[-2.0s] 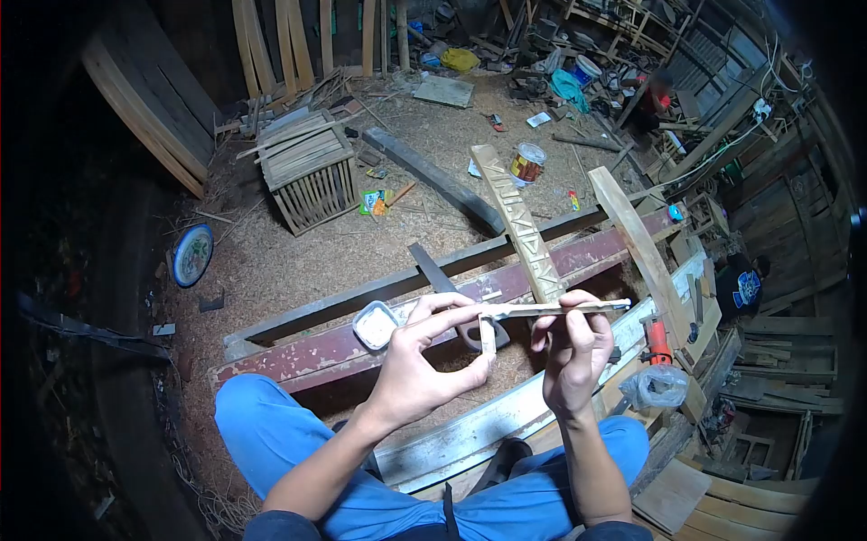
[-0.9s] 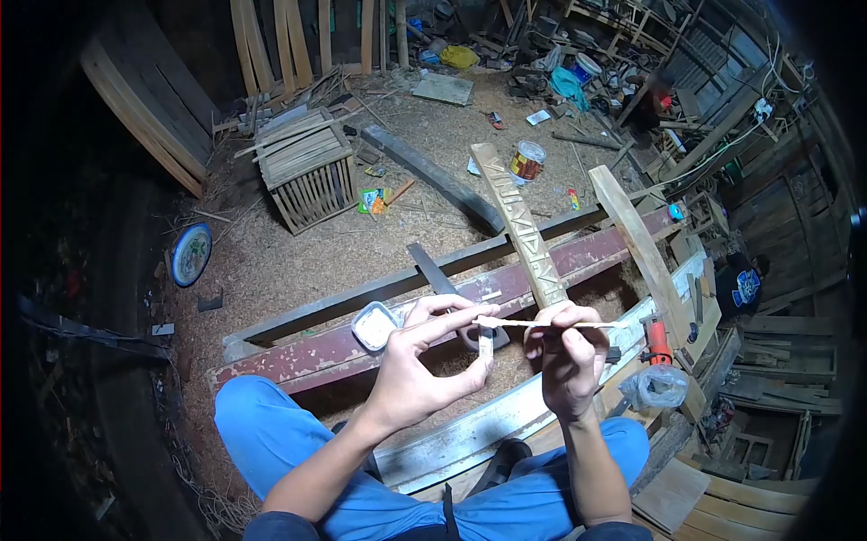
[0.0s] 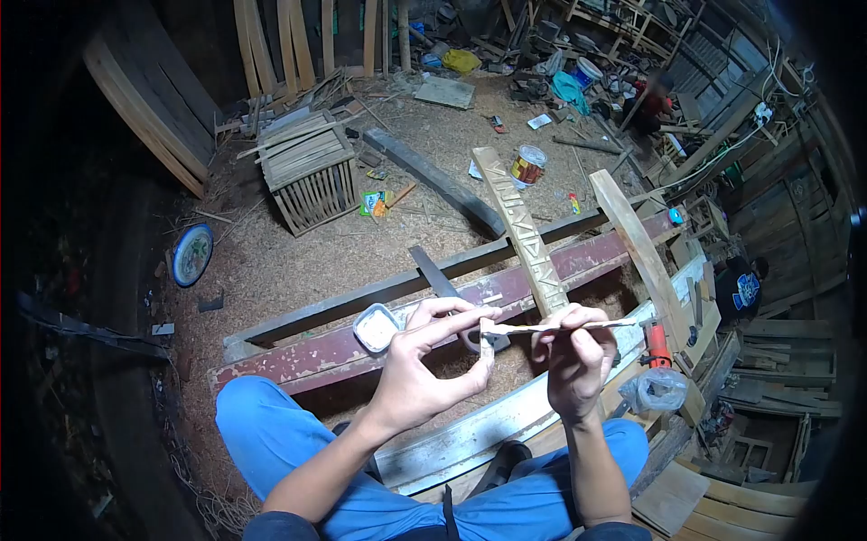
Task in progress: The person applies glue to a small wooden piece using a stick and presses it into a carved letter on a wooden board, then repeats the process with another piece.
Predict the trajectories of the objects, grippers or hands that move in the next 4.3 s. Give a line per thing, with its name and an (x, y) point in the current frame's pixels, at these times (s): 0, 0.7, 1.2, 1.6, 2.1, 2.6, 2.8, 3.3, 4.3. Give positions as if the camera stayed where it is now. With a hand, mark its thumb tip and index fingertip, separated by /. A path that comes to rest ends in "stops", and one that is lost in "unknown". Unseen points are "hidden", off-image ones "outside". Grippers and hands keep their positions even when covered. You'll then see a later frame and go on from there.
right hand: (577, 333)/(561, 318) (579, 324)/(561, 311) (560, 338)/(545, 321) (562, 333)/(545, 321) (564, 335)/(547, 323) (557, 335)/(543, 322) (560, 335)/(544, 322) (572, 325)/(553, 316) (573, 323)/(559, 316)

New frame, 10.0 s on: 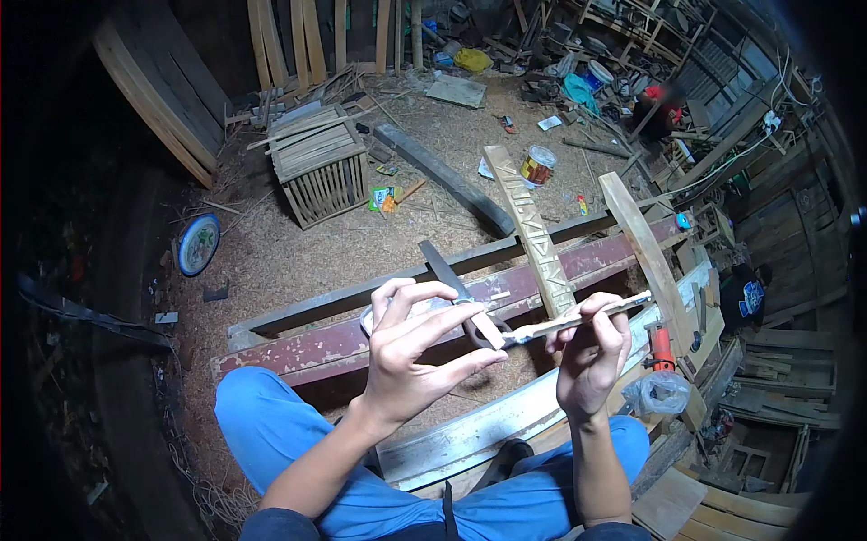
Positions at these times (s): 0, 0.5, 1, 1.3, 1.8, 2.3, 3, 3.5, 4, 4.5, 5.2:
thin wooden glue stick: (580, 318) (569, 317) (573, 316) (505, 303) (416, 309) (397, 319) (405, 313) (412, 309) stops
small wooden strip: (489, 331) (492, 335) (471, 329) (384, 291) (349, 292) (349, 310) (388, 289) (524, 348) (623, 370) (613, 370) (602, 377)
left hand: (488, 358)/(475, 306) (495, 361)/(487, 307) (472, 356)/(465, 306) (388, 309)/(369, 277) (353, 305)/(334, 282) (352, 319)/(339, 298) (391, 303)/(378, 276) (526, 367)/(523, 329) (615, 372)/(612, 360) (601, 379)/(608, 363) (594, 382)/(597, 375)
right hand: (598, 312)/(582, 301) (589, 312)/(570, 303) (599, 304)/(578, 302) (503, 307)/(497, 291) (416, 307)/(414, 303) (398, 317)/(404, 312) (433, 304)/(458, 282) (548, 370)/(543, 359) (627, 377)/(639, 374) (619, 372)/(617, 369) (609, 375)/(605, 375)

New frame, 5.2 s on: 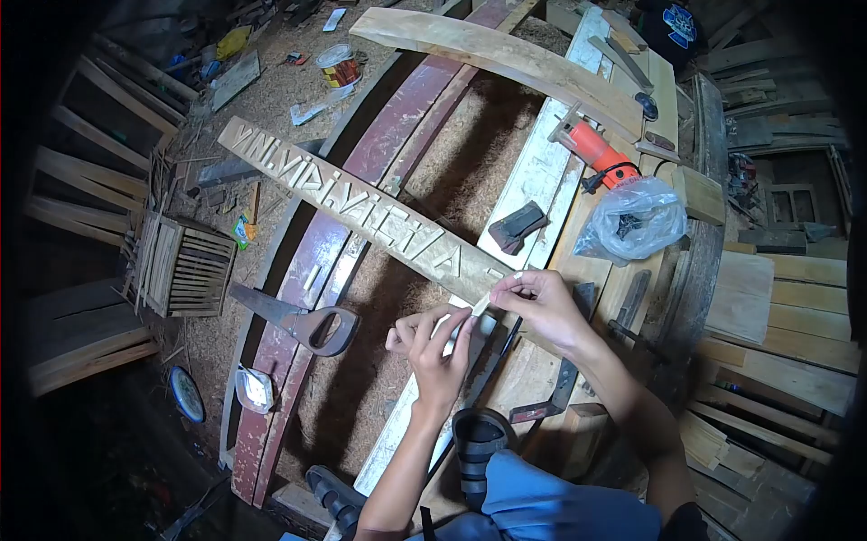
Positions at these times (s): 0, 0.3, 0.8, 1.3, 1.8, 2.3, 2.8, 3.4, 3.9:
small wooden strip: (481, 304) (475, 301) (469, 300) (474, 277) stops
left hand: (471, 321)/(467, 310) (466, 317)/(462, 307) (462, 316)/(458, 307) (465, 289)/(463, 281) (460, 287)/(458, 278) stops
right hand: (492, 293)/(489, 292) (485, 293)/(485, 289) (478, 314)/(481, 284) (477, 286)/(485, 263) (473, 281)/(480, 259) stops

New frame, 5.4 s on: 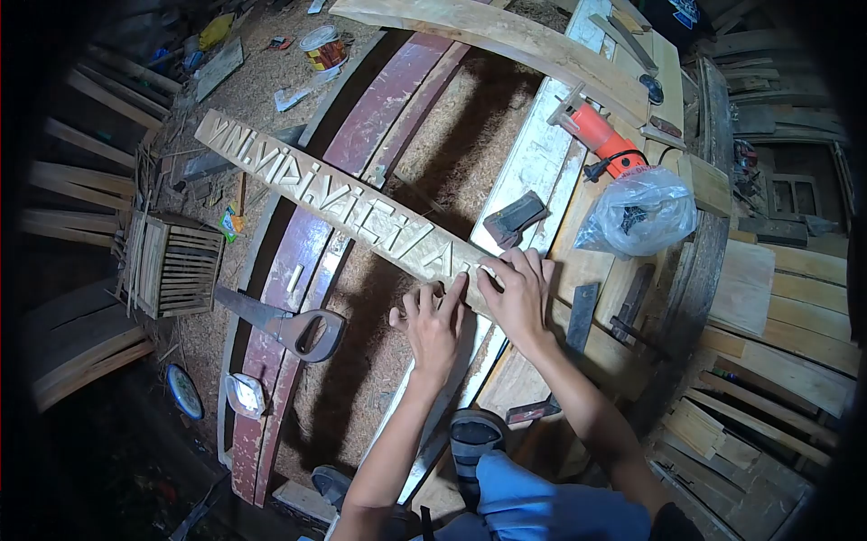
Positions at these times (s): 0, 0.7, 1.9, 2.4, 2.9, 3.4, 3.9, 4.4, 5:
left hand: (457, 303)/(462, 272) (458, 303)/(461, 275) (456, 303)/(462, 274) (459, 302)/(461, 273) (458, 303)/(458, 271) (454, 300)/(449, 278) (453, 300)/(446, 281) (454, 305)/(455, 281) (451, 308)/(456, 280)
right hand: (483, 269)/(486, 259) (477, 264)/(479, 252) (489, 273)/(488, 246) (483, 268)/(481, 244) (484, 270)/(486, 246) (486, 276)/(486, 251) (469, 302)/(464, 277) (472, 297)/(467, 267) (471, 297)/(467, 266)

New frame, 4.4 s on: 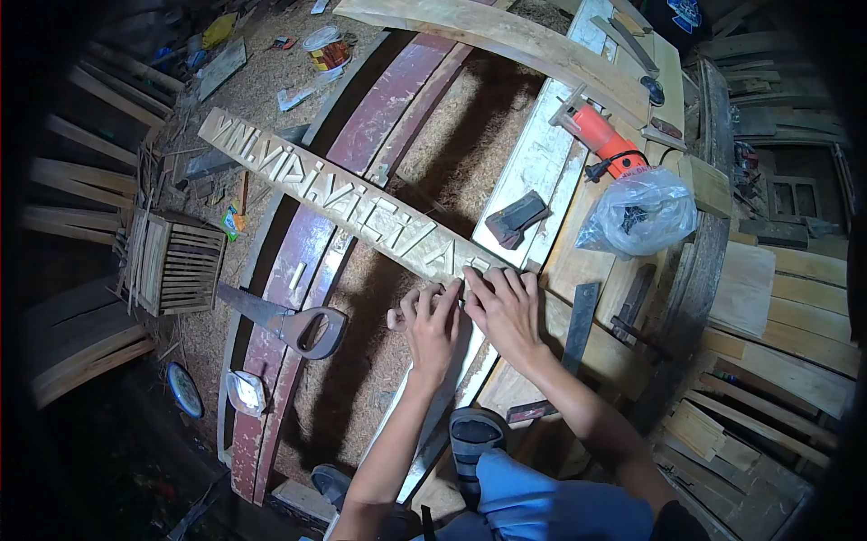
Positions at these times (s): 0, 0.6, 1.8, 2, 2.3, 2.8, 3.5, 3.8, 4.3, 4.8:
tiny wooden piece: (481, 264) (481, 264) (473, 260) (472, 259) (470, 259) (487, 258) (377, 399) (264, 455) (212, 430) (240, 413)
left hand: (456, 303)/(457, 279) (453, 306)/(457, 278) (464, 303)/(462, 276) (464, 302)/(460, 277) (463, 300)/(458, 275) (460, 300)/(455, 278) (374, 403)/(371, 375) (276, 454)/(266, 430) (214, 432)/(214, 424) (244, 414)/(241, 407)
right hand: (474, 295)/(469, 265) (472, 295)/(469, 264) (478, 262)/(477, 251) (477, 262)/(477, 253) (476, 261)/(477, 253) (482, 260)/(485, 255) (387, 404)/(385, 391) (268, 463)/(257, 454) (236, 396)/(240, 370) (234, 394)/(235, 384)

